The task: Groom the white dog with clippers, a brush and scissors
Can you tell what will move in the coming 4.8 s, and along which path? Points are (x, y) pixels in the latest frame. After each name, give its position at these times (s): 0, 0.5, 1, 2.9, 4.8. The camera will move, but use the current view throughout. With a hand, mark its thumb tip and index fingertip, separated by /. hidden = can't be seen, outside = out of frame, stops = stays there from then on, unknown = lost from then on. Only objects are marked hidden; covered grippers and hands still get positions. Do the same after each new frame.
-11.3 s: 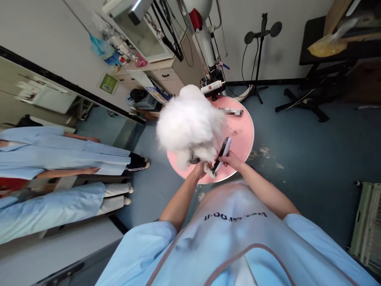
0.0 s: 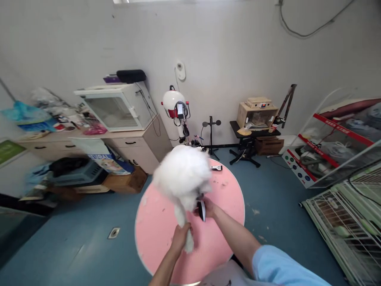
fluffy white dog: (182, 180) (159, 164) (155, 210) hidden hidden
large white hair clipper: hidden (199, 251) outside (205, 224) (213, 233)
left hand: (190, 224)/(189, 231) (177, 214)/(174, 222) (199, 261)/(194, 271) unknown

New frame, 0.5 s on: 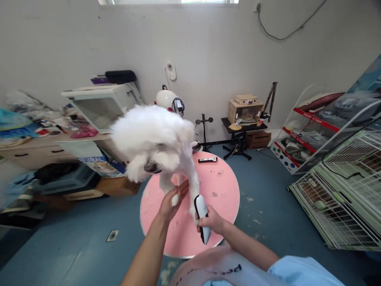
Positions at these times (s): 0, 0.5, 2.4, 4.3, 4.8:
fluffy white dog: (162, 151) (163, 186) hidden (244, 150) (256, 148)
large white hair clipper: (202, 218) (229, 242) (205, 205) (213, 205) (208, 207)
left hand: (182, 190)/(179, 198) (203, 221)/(199, 231) unknown
right hand: (196, 223)/(196, 216) (223, 257)/(219, 242) (206, 210)/(202, 199) (211, 207)/(208, 194) unknown

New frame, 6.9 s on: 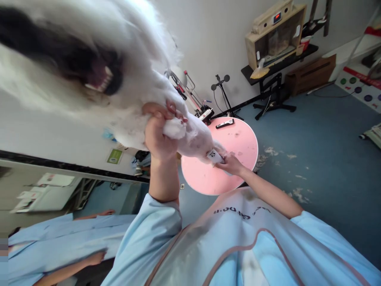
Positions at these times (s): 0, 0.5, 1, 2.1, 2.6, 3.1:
fluffy white dog: (128, 87) (130, 90) (134, 96) (122, 100) (111, 103) (100, 107)
large white hair clipper: (217, 157) (220, 150) (219, 157) (237, 160) (241, 160) (241, 160)
left hand: (159, 112)/(163, 124) (160, 109)/(166, 120) (160, 113)/(164, 124) (165, 142)/(173, 152) unknown
right hand: (217, 164)/(213, 158) (217, 157)/(215, 151) (219, 165)/(214, 156) (234, 164)/(234, 156) (222, 127)/(222, 123) (225, 118)/(224, 124)

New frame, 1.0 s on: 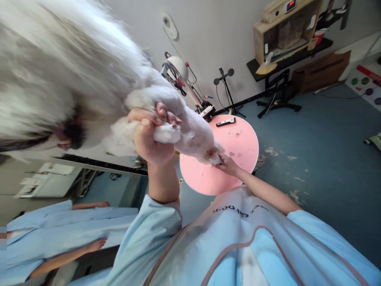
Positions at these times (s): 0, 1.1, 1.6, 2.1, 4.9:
fluffy white dog: (113, 99) (101, 102) (89, 105) (77, 108) hidden
large white hair clipper: (217, 160) (236, 162) (240, 162) stops
slim black-and-white trimmer: (226, 122) (226, 122) (223, 121) (227, 122) (209, 172)
left hand: (145, 122)/(153, 130) (152, 155)/(163, 162) unknown
right hand: (217, 166)/(212, 157) (233, 165)/(233, 156) (223, 125)/(223, 121) (226, 117)/(225, 123) (210, 171)/(211, 165)

